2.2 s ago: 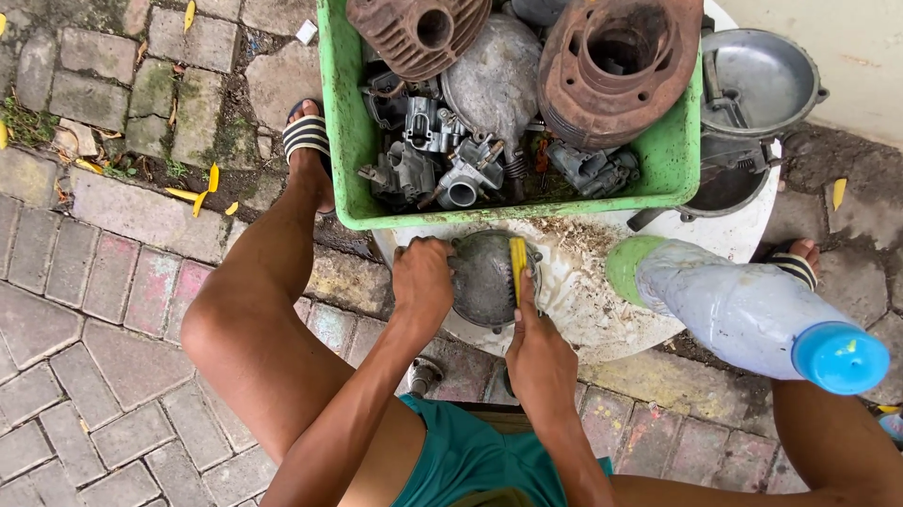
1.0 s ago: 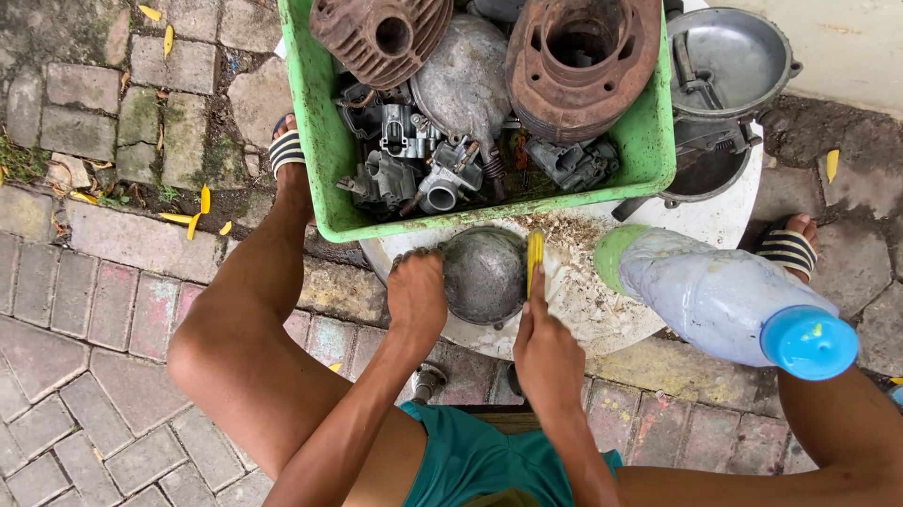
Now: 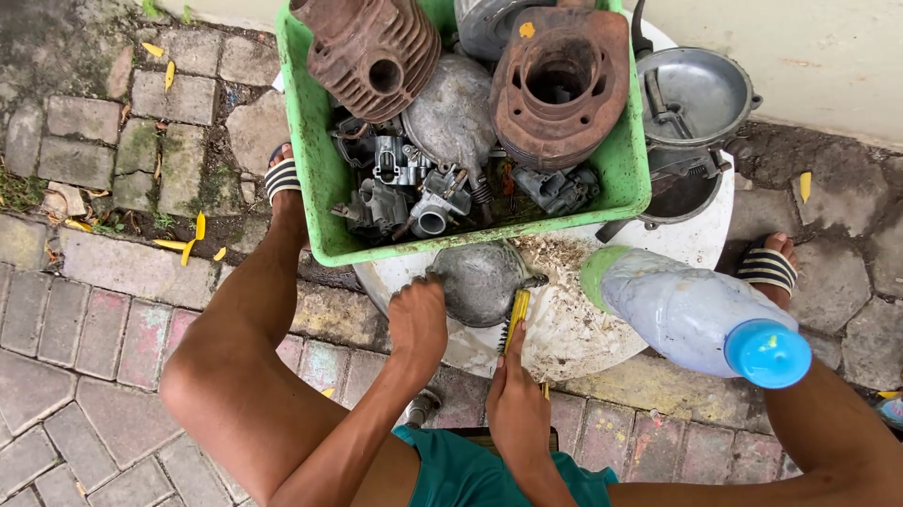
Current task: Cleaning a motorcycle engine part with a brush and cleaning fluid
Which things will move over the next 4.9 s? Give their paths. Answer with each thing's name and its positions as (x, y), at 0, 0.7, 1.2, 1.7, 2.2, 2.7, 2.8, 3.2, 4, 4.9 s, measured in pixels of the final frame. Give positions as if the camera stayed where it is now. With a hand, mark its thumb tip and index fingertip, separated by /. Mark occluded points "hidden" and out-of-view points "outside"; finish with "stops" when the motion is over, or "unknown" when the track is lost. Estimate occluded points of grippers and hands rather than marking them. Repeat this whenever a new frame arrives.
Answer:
round grey metal engine cover: (478, 282) (477, 282) (481, 283) (480, 280) (492, 289) (510, 299) (510, 299) (510, 295) (504, 296) (498, 292)
yellow scrubbing brush: (516, 323) (511, 309) (471, 313) (466, 284) (494, 303) (513, 318) (502, 325) (499, 324) (493, 320) (532, 325)
left hand: (420, 298)/(421, 307) (416, 298)/(423, 291) (405, 313)/(419, 304) (410, 310)/(416, 299) (438, 329)/(441, 325) (479, 331)/(472, 360) (482, 331)/(470, 361) (481, 332)/(470, 362) (484, 343)/(474, 383) (483, 341)/(477, 375)
right hand: (497, 371)/(522, 328) (499, 358)/(516, 314) (477, 367)/(473, 318) (474, 329)/(468, 289) (488, 354)/(500, 310) (506, 367)/(525, 328) (502, 370)/(519, 330) (501, 373)/(508, 330) (494, 365)/(500, 329) (523, 365)/(543, 328)

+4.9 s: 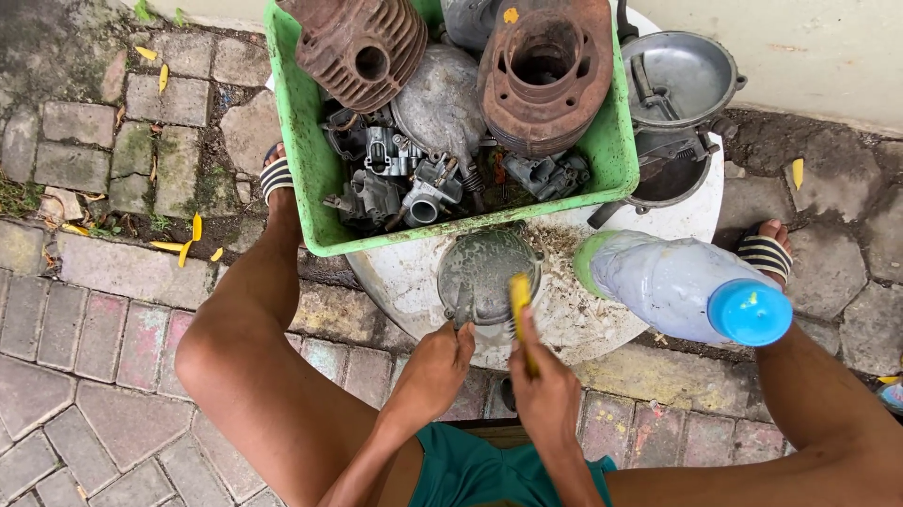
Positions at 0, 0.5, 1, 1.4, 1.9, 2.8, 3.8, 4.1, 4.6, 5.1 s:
round grey metal engine cover: (487, 279) (487, 280) (484, 281) (476, 279) (471, 284) (491, 275) (472, 289) (468, 294) stops
yellow scrubbing brush: (522, 311) (538, 318) (540, 305) (517, 302) (520, 303) (519, 284) (497, 304) (499, 298) (516, 291) (514, 290)
left hand: (473, 327)/(468, 362) (475, 339)/(468, 365) (476, 343)/(464, 365) (468, 347)/(450, 355) (441, 344)/(433, 322) (484, 324)/(481, 301) (457, 310)/(458, 295) (442, 314)/(448, 313) (431, 326)/(441, 319) (428, 331)/(434, 339)
right hand: (514, 351)/(533, 313) (524, 358)/(547, 314) (529, 328)/(553, 290) (509, 345)/(524, 300) (516, 344)/(526, 294) (523, 337)/(528, 286) (515, 355)/(509, 306) (515, 348)/(510, 301) (522, 332)/(526, 289) (523, 329)/(526, 289)

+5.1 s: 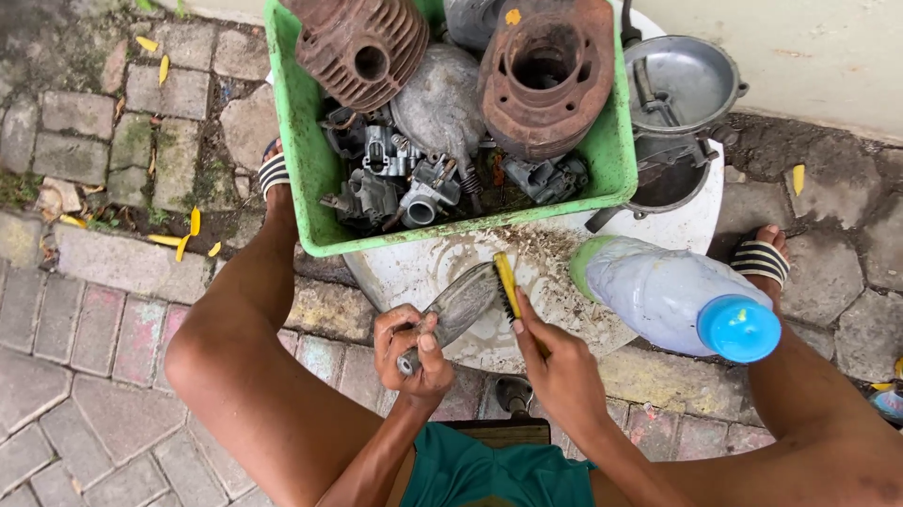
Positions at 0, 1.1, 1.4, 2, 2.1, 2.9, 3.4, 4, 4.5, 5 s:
round grey metal engine cover: (461, 303) (494, 315) (491, 310) (492, 315) (492, 306) (503, 302) (514, 302) (510, 305) (506, 303) (502, 298)
yellow scrubbing brush: (511, 293) (559, 311) (541, 311) (544, 300) (542, 294) (487, 315) (478, 327) (499, 349) (514, 321) (511, 309)
left hand: (423, 333)/(429, 340) (504, 388)/(515, 388) (520, 409)/(522, 379) (451, 312)/(447, 295) (452, 308)/(447, 296) (455, 307)/(452, 302) (461, 318)/(463, 310) (459, 320)/(460, 308) (454, 310)/(456, 299) (470, 321)/(450, 289)
right hand: (518, 332)/(522, 292) (537, 341)/(562, 299) (529, 343)/(548, 298) (532, 332)/(541, 307) (534, 325)/(544, 298) (498, 367)/(483, 314) (472, 350)/(478, 328) (505, 379)/(506, 381) (541, 347)/(516, 318) (518, 334)/(525, 291)

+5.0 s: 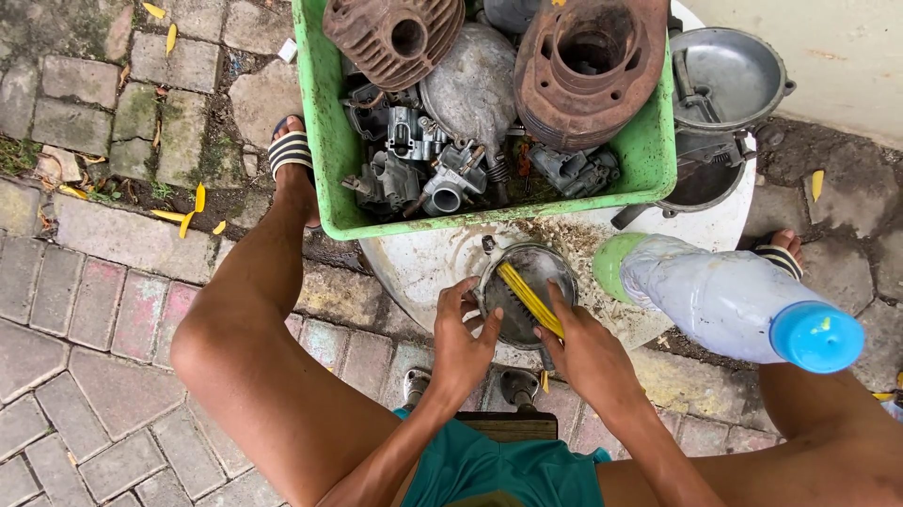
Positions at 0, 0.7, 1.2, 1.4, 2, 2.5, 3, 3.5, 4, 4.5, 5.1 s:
round grey metal engine cover: (526, 293) (534, 299) (551, 299) (539, 287) (517, 297) (523, 280) (514, 270) (523, 265) (517, 263) (522, 272) (527, 271)
yellow scrubbing brush: (535, 304) (565, 301) (579, 308) (553, 306) (536, 299) (539, 291) (535, 286) (544, 275) (534, 280) (536, 272) (530, 290)
left hand: (494, 315)/(473, 281) (542, 352)/(490, 295) (566, 342)/(529, 286) (537, 314)/(511, 272) (501, 305)/(491, 309) (496, 293)/(476, 268) (492, 300)/(473, 271) (509, 287)/(484, 260) (508, 284)/(481, 266) (503, 272)/(474, 260) (498, 262)/(488, 273)
right hand: (541, 330)/(550, 287) (545, 337)/(551, 311) (546, 341)/(548, 312) (545, 341)/(553, 295) (579, 338)/(544, 304) (561, 333)/(544, 281) (559, 330)/(539, 279) (563, 316)/(551, 268) (546, 327)/(538, 279) (555, 311)/(542, 273) (564, 326)/(531, 284)

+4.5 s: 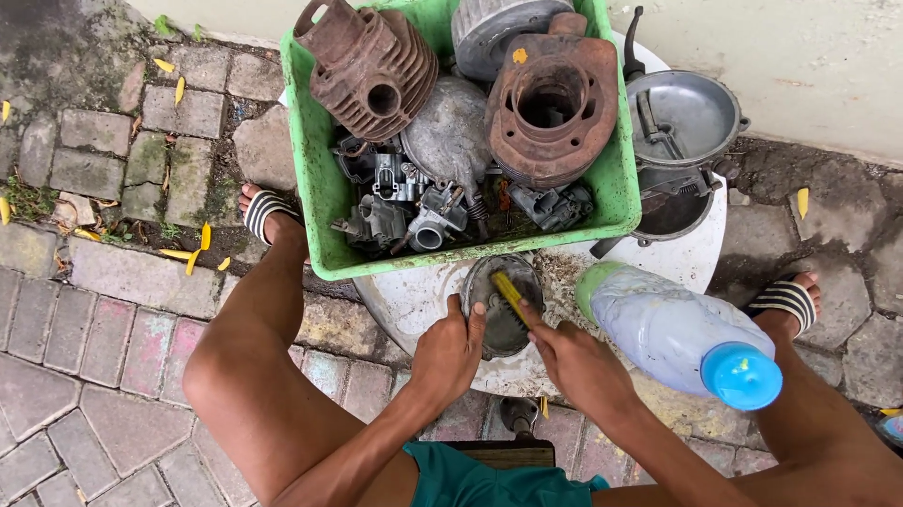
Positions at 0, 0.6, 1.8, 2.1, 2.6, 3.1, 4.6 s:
round grey metal engine cover: (502, 304) (506, 303) (495, 342) (495, 343) (495, 348) (499, 342) (494, 315)
yellow scrubbing brush: (516, 303) (512, 321) (526, 323) (521, 324) (544, 343) (533, 378) (515, 373)
left hand: (482, 307)/(458, 293) (476, 297)/(472, 305) (466, 308)/(448, 351) (475, 311)/(446, 353) (475, 320)/(451, 360) (485, 335)/(456, 339) (480, 342)/(448, 329)
right hand: (536, 341)/(522, 304) (545, 355)/(513, 315) (559, 343)/(529, 329) (559, 349)/(524, 323) (580, 377)/(547, 339) (575, 413)/(535, 374) (538, 399)/(526, 387)

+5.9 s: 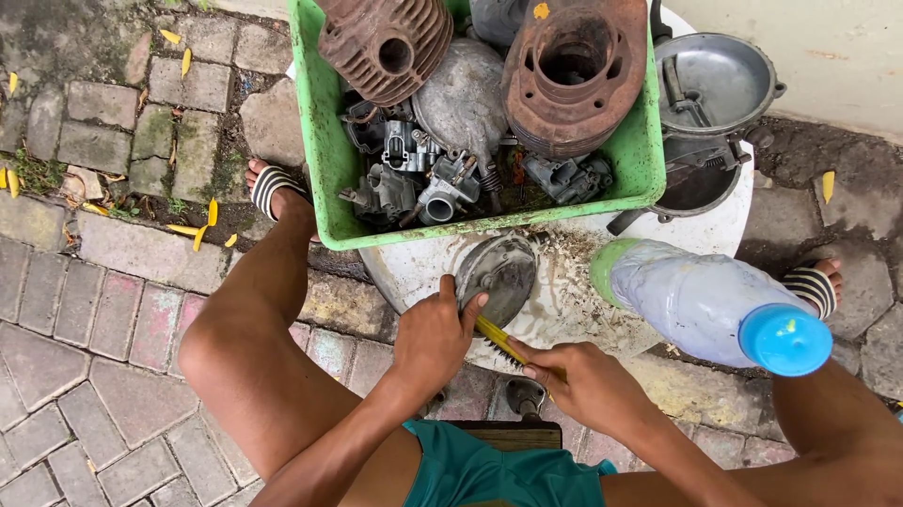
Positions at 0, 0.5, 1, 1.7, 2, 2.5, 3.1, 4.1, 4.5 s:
round grey metal engine cover: (497, 283) (494, 289) (507, 298) (510, 300) (510, 300) (511, 300) stops
yellow scrubbing brush: (508, 345) (521, 288) (503, 322) (528, 333) (535, 326) (526, 305) (528, 305) (546, 331) (543, 335)
left hand: (484, 298)/(449, 283) (467, 299)/(449, 297) (488, 317)/(458, 287) (488, 315)/(463, 290) (488, 311)/(461, 290) (490, 312)/(464, 289) (495, 316)/(468, 297) stops
right hand: (526, 373)/(508, 349) (551, 320)/(531, 297) (538, 356)/(513, 329) (558, 358)/(534, 333) (576, 353)/(540, 320) (549, 334)/(531, 303) (570, 355)/(531, 307) (591, 358)/(549, 328) (583, 359)/(540, 328)

